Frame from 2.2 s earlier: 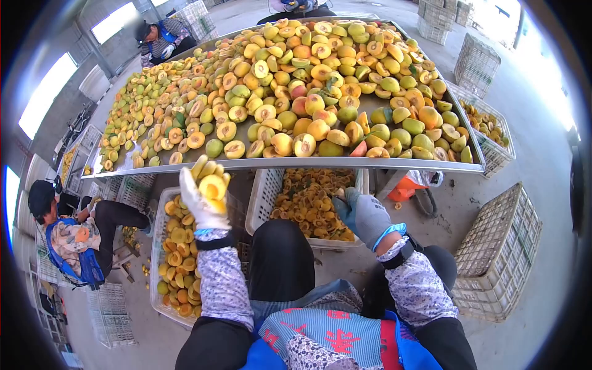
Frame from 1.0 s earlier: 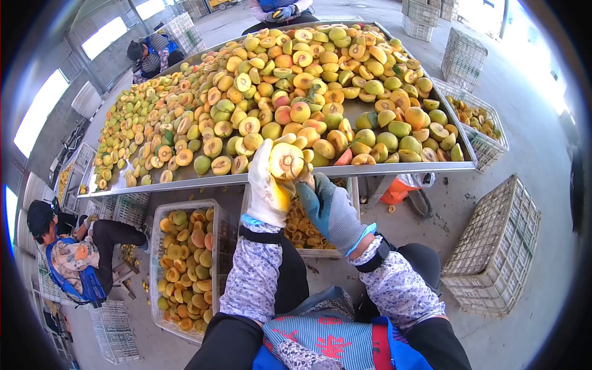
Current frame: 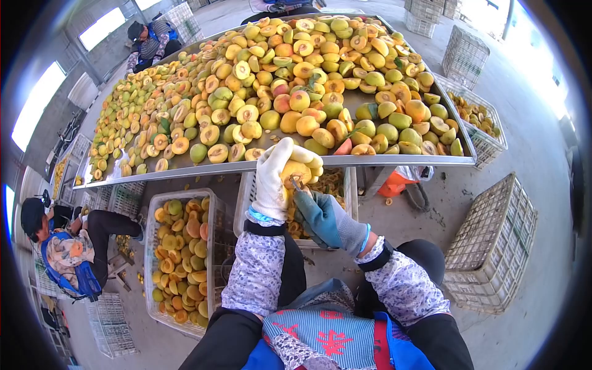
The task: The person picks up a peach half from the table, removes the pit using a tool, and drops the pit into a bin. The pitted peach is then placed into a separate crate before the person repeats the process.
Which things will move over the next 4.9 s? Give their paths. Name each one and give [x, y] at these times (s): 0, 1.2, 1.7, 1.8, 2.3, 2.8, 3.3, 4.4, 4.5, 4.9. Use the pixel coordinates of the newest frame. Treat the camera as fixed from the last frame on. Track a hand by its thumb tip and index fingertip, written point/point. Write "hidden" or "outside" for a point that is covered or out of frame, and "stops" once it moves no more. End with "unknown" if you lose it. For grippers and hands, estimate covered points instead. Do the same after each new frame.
metal pitting tool: [296, 184] [307, 187] [317, 193] [311, 191] [299, 180] [299, 173] [294, 179] [293, 197] [287, 195] [294, 195]
yellow peach half: [295, 174] [297, 163] [183, 205] hidden hidden hidden hidden hidden hidden hidden
yellow peach half: [218, 154] [218, 154] [218, 154] [218, 154] [223, 137] [283, 160] [284, 170] [289, 182] [286, 184] [258, 167]
left hand: [286, 140]/[310, 159] [274, 134]/[295, 141] [170, 186]/[183, 186] [174, 198]/[168, 201] [235, 142]/[226, 135] [259, 141]/[276, 131] [258, 145]/[278, 133] [287, 144]/[311, 161] [285, 147]/[311, 164] [232, 142]/[249, 132]
right hand: [296, 196]/[296, 216] [298, 195]/[301, 209] [315, 201]/[324, 201] [310, 201]/[319, 201] [301, 191]/[309, 190] [299, 183]/[305, 180] [293, 189]/[300, 187] [291, 198]/[297, 222] [291, 197]/[295, 231] [289, 204]/[295, 211]

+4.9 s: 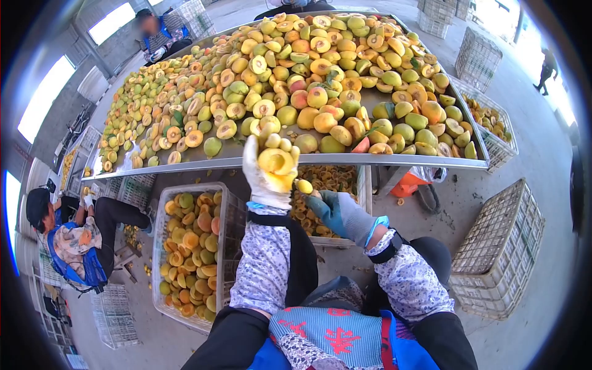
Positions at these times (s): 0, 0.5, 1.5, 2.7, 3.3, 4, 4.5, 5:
metal pitting tool: [311, 191] [319, 181] [334, 156] [317, 177] [316, 183] [314, 179] [337, 178] [327, 180]
yellow peach half: [306, 143] [306, 143] [312, 137] [318, 169] [321, 171] [314, 169] hidden hidden
left hand: [250, 136]/[268, 126] [253, 141]/[249, 134] [303, 139]/[303, 121] [312, 133]/[335, 160] [315, 136]/[332, 166] [293, 132]/[317, 149] [194, 171]/[190, 173] [269, 131]/[263, 117]
right hand: [306, 200]/[310, 208] [317, 188]/[324, 191] [330, 170]/[330, 170] [320, 186]/[323, 220] [318, 186]/[323, 218] [317, 186]/[322, 218] [333, 187]/[342, 191] [323, 188]/[333, 189]

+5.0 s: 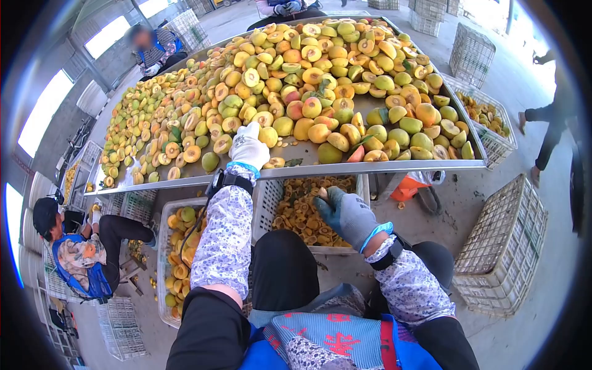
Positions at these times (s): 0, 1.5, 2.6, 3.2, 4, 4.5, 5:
metal pitting tool: [322, 191] [310, 185] [323, 201] [314, 195] [318, 175] [315, 187] [318, 188]
yellow peach half: [252, 132] [309, 179] [259, 172] hidden hidden hidden hidden
yellow peach half: [275, 163] [275, 163] hidden [274, 154] [309, 166] [305, 176] [309, 178]
left hand: [264, 144]/[257, 130] [291, 140]/[315, 159] [235, 146]/[253, 149] [283, 158]/[272, 150] [281, 145]/[313, 139] [282, 148]/[312, 142] [286, 149]/[320, 144]
right hand: [318, 199]/[329, 200] [310, 192]/[313, 217] [317, 210]/[328, 216] [313, 205]/[322, 203] [314, 185]/[313, 182] [310, 194]/[307, 196] [312, 196]/[306, 199]

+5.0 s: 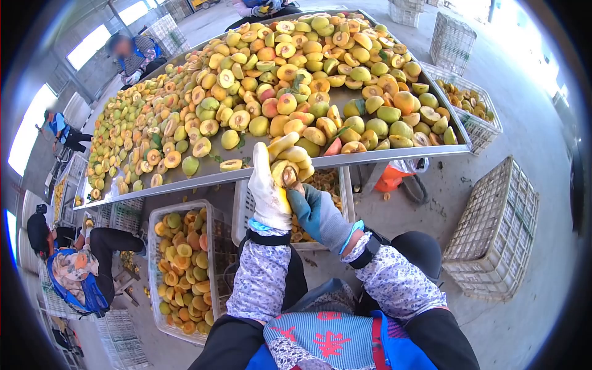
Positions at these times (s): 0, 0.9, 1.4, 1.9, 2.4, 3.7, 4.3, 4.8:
metal pitting tool: [295, 184] [303, 202] [290, 195] [291, 163] [293, 169] [287, 186] [286, 187] [279, 191]
yellow peach half: [285, 174] [220, 180] hidden hidden hidden hidden hidden hidden
yellow peach half: [231, 166] [226, 159] [224, 157] [277, 159] [285, 161] [279, 177] stops
left hand: [258, 146]/[293, 139] [191, 160]/[211, 148] [235, 157]/[222, 155] [269, 138]/[276, 133] [256, 142]/[289, 139] [258, 147]/[274, 132] [264, 150]/[281, 138] [271, 150]/[290, 143]
right hand: [289, 192]/[284, 196] [296, 209]/[307, 212] [288, 205]/[297, 202] [288, 173]/[282, 175] [288, 180]/[290, 175] [284, 194]/[279, 208] [283, 196]/[282, 204] [283, 193]/[288, 226]

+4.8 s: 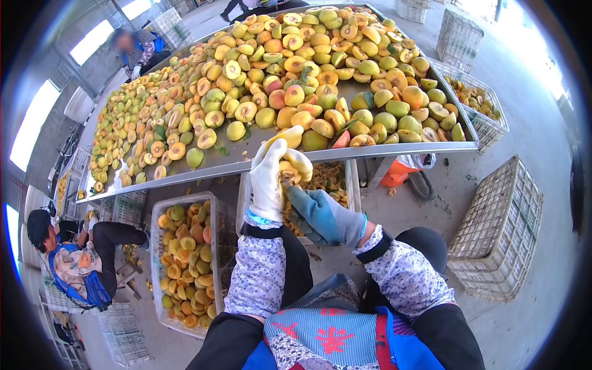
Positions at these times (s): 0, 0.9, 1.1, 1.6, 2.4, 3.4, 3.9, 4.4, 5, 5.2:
metal pitting tool: [287, 183] [281, 183] [309, 197] [312, 179] [304, 170] [295, 177] [310, 196] [297, 187] [290, 168] [296, 153]
yellow peach half: [288, 173] [278, 170] [215, 183] hidden hidden hidden hidden hidden hidden hidden
orange peach half: [290, 138] [290, 138] [290, 138] [291, 134] [297, 160] [294, 167] [248, 160] hidden hidden hidden
yellow peach half: [236, 131] [236, 131] [236, 131] [236, 131] [236, 131] [236, 131] [236, 131] [236, 131] [234, 129] [276, 139]
left hand: [279, 141]/[298, 134] [253, 138]/[272, 126] [196, 163]/[205, 153] [299, 136]/[278, 121] [268, 133]/[302, 136] [277, 138]/[298, 126] [225, 141]/[237, 125] [223, 126]/[213, 125] [228, 122]/[234, 108] [250, 133]/[267, 119]
right hand: [291, 185]/[296, 219] [287, 193]/[296, 221] [306, 203]/[317, 205] [307, 187]/[318, 189] [300, 181]/[306, 179] [298, 175]/[308, 211] [306, 202]/[318, 209] [295, 196]/[304, 193] [289, 180]/[298, 183] [292, 166]/[295, 169]

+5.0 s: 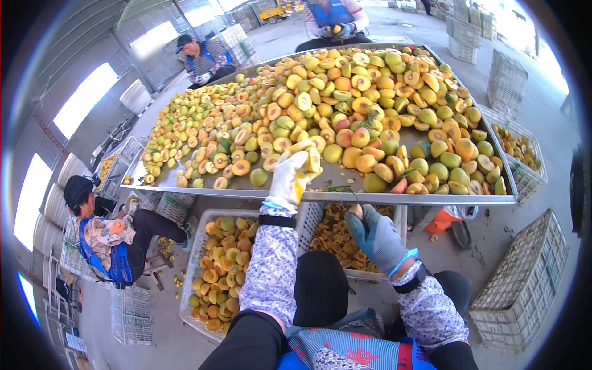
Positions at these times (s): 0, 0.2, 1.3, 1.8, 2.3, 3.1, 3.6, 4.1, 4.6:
metal pitting tool: [354, 205] [362, 193] [357, 211] [350, 212] [365, 217] [344, 204] [358, 207] [357, 216] [360, 213]
yellow peach half: [308, 161] [347, 179] [358, 198] [348, 207] [231, 215] hidden hidden hidden hidden
green peach half: [259, 177] [259, 177] [259, 177] [259, 177] [259, 177] [311, 180] [351, 197] [357, 205] [361, 203]
left hand: [303, 153]/[309, 142] [325, 169]/[340, 159] [342, 174]/[364, 179] [343, 168]/[350, 195] [241, 202]/[242, 209] [292, 165]/[317, 161] [327, 177]/[358, 171] [344, 177]/[368, 190] [346, 173]/[375, 179]
right hand: [352, 216]/[358, 220] [357, 205]/[359, 208] [353, 216]/[347, 232] [358, 217]/[356, 248] [363, 224]/[370, 227] [342, 217]/[344, 213] [353, 217]/[350, 211] [356, 226]/[358, 225] [361, 218]/[354, 242]

